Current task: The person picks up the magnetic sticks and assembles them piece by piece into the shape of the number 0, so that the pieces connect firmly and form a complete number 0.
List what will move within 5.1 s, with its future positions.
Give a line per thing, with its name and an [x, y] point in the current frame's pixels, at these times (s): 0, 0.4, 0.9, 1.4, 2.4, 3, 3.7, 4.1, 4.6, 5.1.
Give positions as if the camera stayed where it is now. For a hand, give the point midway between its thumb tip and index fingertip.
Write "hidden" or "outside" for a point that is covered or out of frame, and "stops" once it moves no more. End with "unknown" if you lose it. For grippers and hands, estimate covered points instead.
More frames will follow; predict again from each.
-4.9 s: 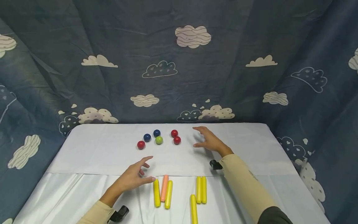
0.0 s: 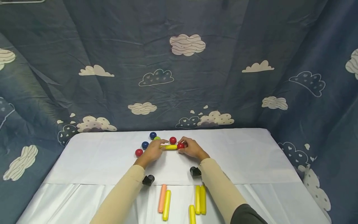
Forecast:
red magnetic ball: [139, 152] [139, 152] [138, 153] [143, 152] [154, 148] stops
pink magnetic stick: [162, 198] [162, 198] [162, 198] [162, 198] [162, 198] [162, 198] [162, 198] [163, 198] [160, 197] [152, 179]
left hand: [172, 144] [151, 148] [146, 152] [151, 152] [161, 147] [157, 156] [170, 185] [173, 189] [170, 187] [161, 170]

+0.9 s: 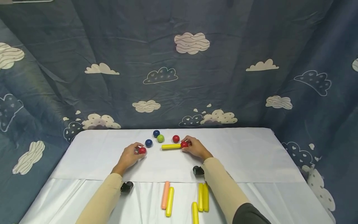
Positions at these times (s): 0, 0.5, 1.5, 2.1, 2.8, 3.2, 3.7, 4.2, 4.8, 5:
red magnetic ball: [142, 151] [147, 150] [157, 146] stops
pink magnetic stick: [166, 195] [166, 195] [166, 195] [166, 195] [166, 195] [166, 195] [163, 194] [155, 177] [154, 160] [154, 159]
left hand: [150, 150] [155, 149] [164, 145] [161, 154] [173, 182] [176, 186] [173, 184] [164, 167] [160, 154] [160, 152]

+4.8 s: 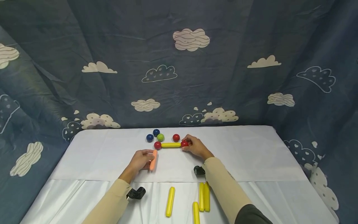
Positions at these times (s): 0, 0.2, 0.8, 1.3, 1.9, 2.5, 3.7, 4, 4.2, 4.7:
blue magnetic ball: [150, 138] [150, 138] [150, 138] [150, 138] [150, 138] [150, 138] [145, 161] [148, 168] [149, 171] [151, 171]
left hand: [160, 154] [160, 152] [161, 153] [158, 150] [154, 136] [156, 136] [153, 159] [156, 166] [158, 169] [160, 170]

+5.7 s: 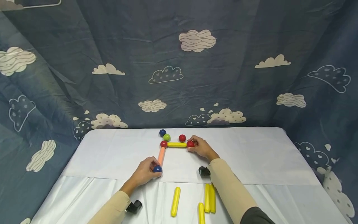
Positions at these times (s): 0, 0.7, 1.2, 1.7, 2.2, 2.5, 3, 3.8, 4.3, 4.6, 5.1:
yellow magnetic stick: [176, 202] [176, 202] [176, 202] [175, 202] [172, 200] [167, 197] [158, 191] [154, 186] stops
left hand: [166, 168] [168, 172] [182, 189] [184, 194] [181, 192] [177, 190] [166, 183] [162, 179] [159, 173] [159, 158] [166, 135]

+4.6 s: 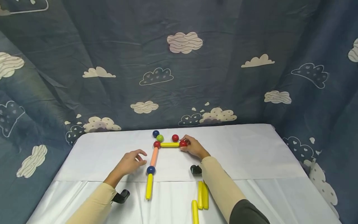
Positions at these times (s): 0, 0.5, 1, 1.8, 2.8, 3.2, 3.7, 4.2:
blue magnetic ball: [156, 134] [156, 134] [156, 133] [149, 136] [143, 171] [144, 193] [144, 214] [146, 206]
left hand: [152, 158] [159, 135] [160, 133] [157, 138] [152, 171] [151, 192] [153, 210] [156, 204]

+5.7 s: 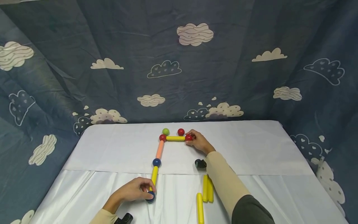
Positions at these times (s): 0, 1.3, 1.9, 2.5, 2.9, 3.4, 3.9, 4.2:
yellow magnetic stick: [200, 208] [200, 208] [200, 208] [199, 209] [197, 207] [188, 201] [177, 198] [173, 197]
right hand: [190, 138] [195, 148] [198, 197] [203, 211] [201, 208] [193, 200] [183, 198] [178, 197]

